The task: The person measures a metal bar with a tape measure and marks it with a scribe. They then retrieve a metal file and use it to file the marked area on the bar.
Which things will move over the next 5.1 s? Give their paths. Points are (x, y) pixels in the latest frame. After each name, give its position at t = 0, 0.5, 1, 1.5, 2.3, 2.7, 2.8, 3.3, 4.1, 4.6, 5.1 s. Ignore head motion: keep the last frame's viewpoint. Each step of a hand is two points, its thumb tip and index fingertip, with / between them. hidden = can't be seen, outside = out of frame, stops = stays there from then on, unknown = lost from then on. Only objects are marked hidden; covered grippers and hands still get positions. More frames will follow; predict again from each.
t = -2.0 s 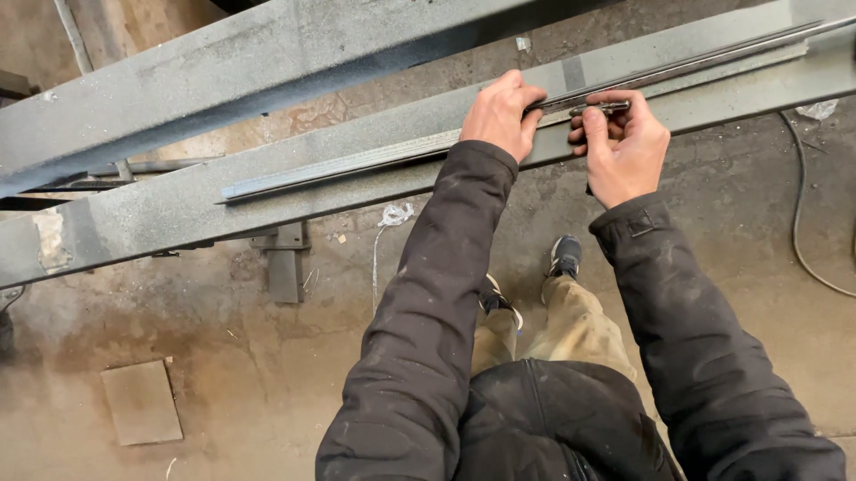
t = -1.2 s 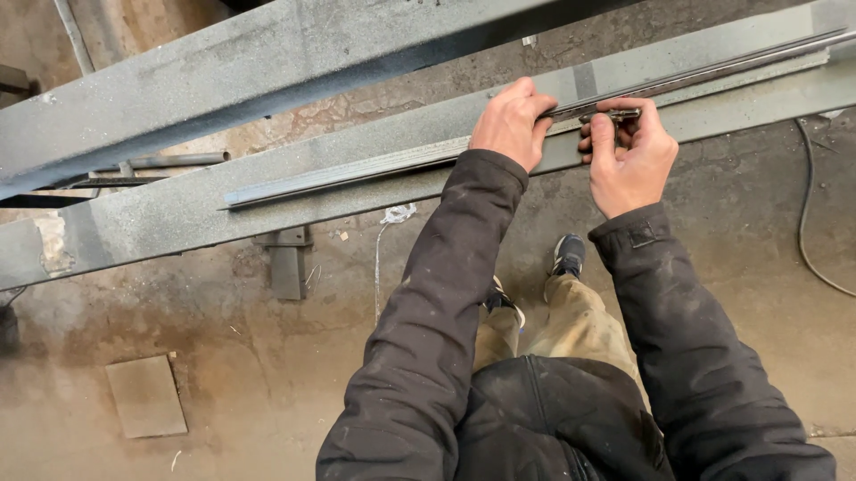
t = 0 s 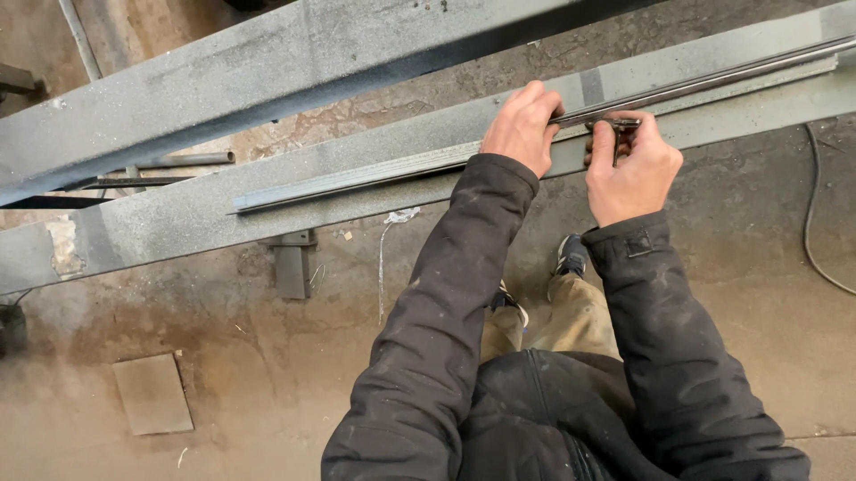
tape measure with a round grey and blue case: (736, 73) (736, 73) (737, 74) (735, 76) (740, 73) (733, 74) (731, 77) (735, 74) outside outside outside
T-shaped metal scribe gauge: (617, 127) (614, 124) (616, 120) (616, 121) (613, 124) (614, 124) (613, 125) (607, 134) outside (746, 172) (723, 178)
right hand: (604, 128)/(609, 122) (603, 128)/(608, 117) (605, 129)/(608, 115) (606, 128)/(609, 117) (595, 121)/(600, 124) (601, 132)/(602, 122) (600, 132)/(602, 122) (599, 140)/(601, 137) (827, 157)/(825, 147) (738, 162)/(736, 147) (723, 160)/(724, 151)

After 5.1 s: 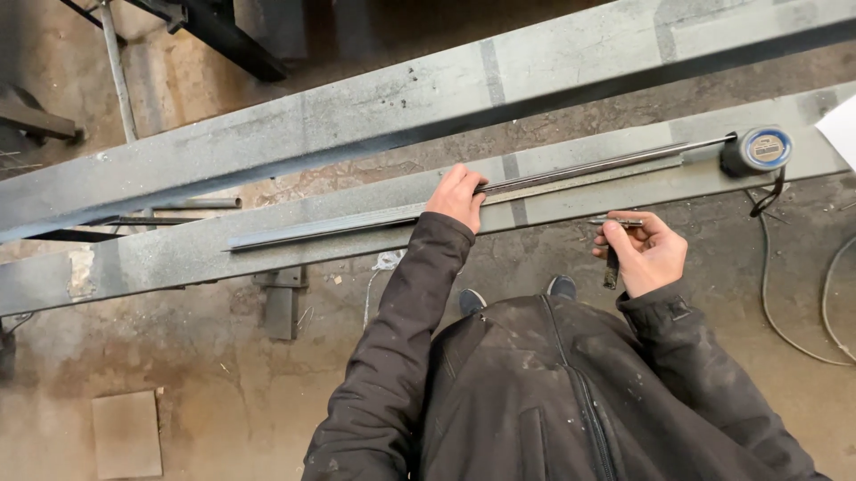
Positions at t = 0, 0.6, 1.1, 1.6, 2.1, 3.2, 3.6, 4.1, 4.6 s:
T-shaped metal scribe gauge: (614, 237) (611, 233) (603, 205) (597, 188) (596, 185) (594, 181) (592, 178) (588, 177) (597, 179)
left hand: (484, 197)/(484, 185) (518, 190)/(519, 168) (520, 188)/(521, 169) (521, 188)/(521, 169) (521, 189)/(523, 166) (521, 188)/(521, 173) (523, 188)/(521, 177) stops
right hand: (611, 222)/(614, 215) (606, 219)/(609, 208) (595, 197)/(601, 182) (591, 183)/(595, 171) (590, 179)/(592, 171) (585, 178)/(591, 173) stops

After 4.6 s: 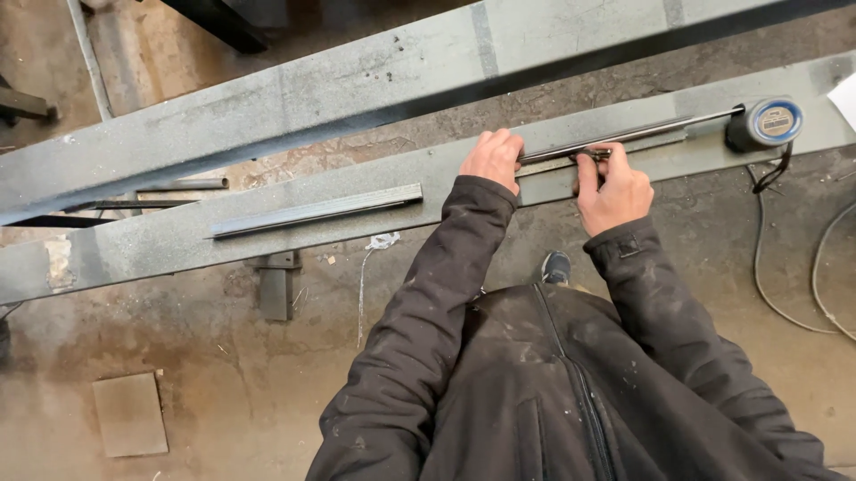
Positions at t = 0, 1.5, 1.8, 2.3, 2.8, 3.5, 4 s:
T-shaped metal scribe gauge: (595, 156) (591, 156) (635, 204) (734, 146) (742, 142) (733, 137) (720, 135)
right hand: (579, 157)/(591, 154) (578, 160)/(588, 150) (621, 183)/(623, 177) (720, 146)/(720, 139) (726, 146)/(734, 132) (722, 137)/(725, 126) (703, 143)/(708, 130)

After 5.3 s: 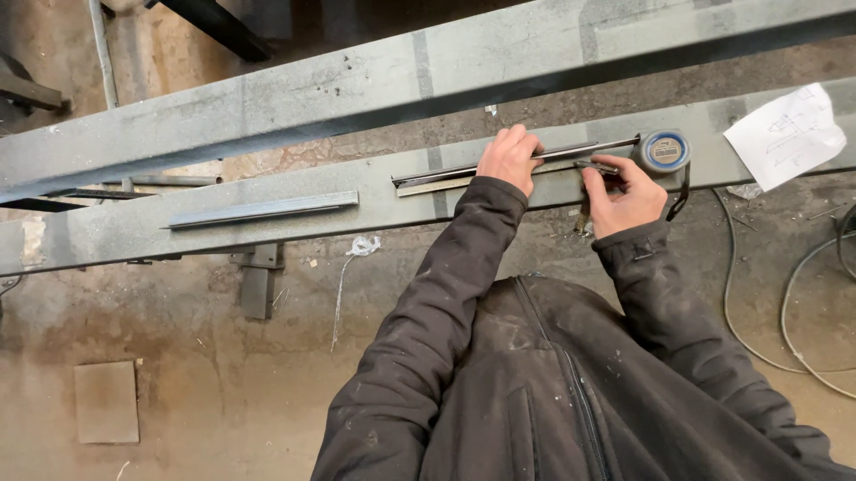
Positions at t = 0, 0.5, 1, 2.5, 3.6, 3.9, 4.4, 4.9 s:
T-shaped metal scribe gauge: (595, 172) (603, 166) (605, 165) (605, 162) stops

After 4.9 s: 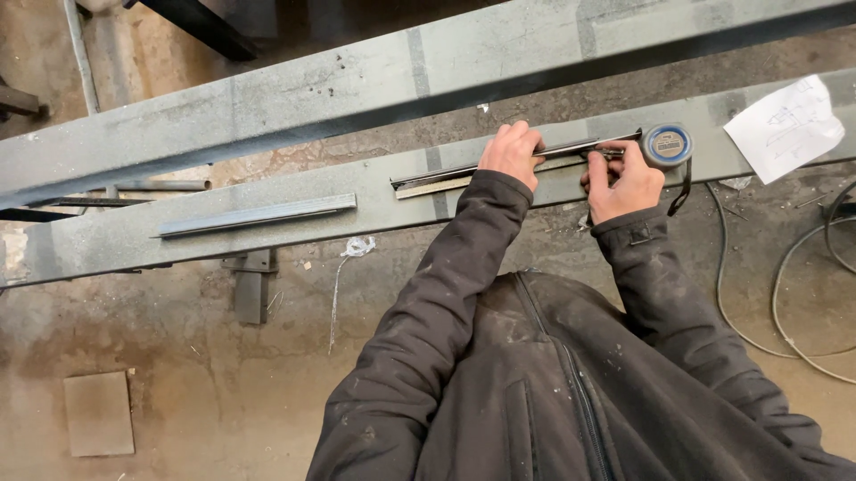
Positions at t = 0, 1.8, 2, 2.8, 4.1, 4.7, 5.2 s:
tape measure with a round grey and blue case: (666, 144) (663, 160) (666, 159) (731, 168) (695, 155) (702, 169) (702, 169)
T-shaped metal scribe gauge: (607, 156) hidden hidden outside stops
left hand: (545, 161)/(537, 150) (537, 164)/(538, 155) (519, 168)/(522, 149) (463, 170)/(464, 173) (467, 31)/outside unknown

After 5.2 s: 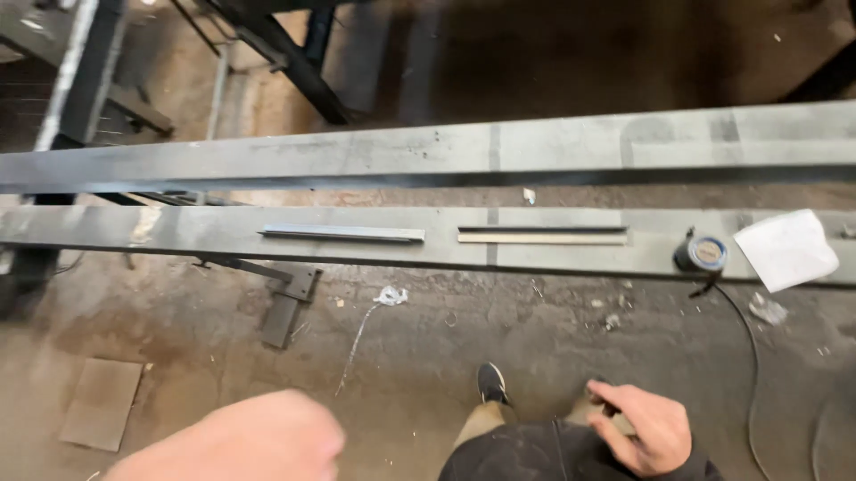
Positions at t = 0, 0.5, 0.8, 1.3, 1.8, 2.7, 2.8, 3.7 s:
left hand: (284, 421)/(296, 419) (473, 413)/(516, 413) (540, 400)/(540, 390) (492, 355)/(495, 392) (557, 346)/(564, 354) (664, 430)/(622, 372) (646, 453)/(616, 396) outside
right hand: (593, 417)/(598, 385) (676, 419)/(675, 394) (674, 386)/(666, 358) (652, 358)/(652, 323) (733, 370)/(737, 346) (805, 442)/(805, 422) (777, 443)/(772, 423) outside

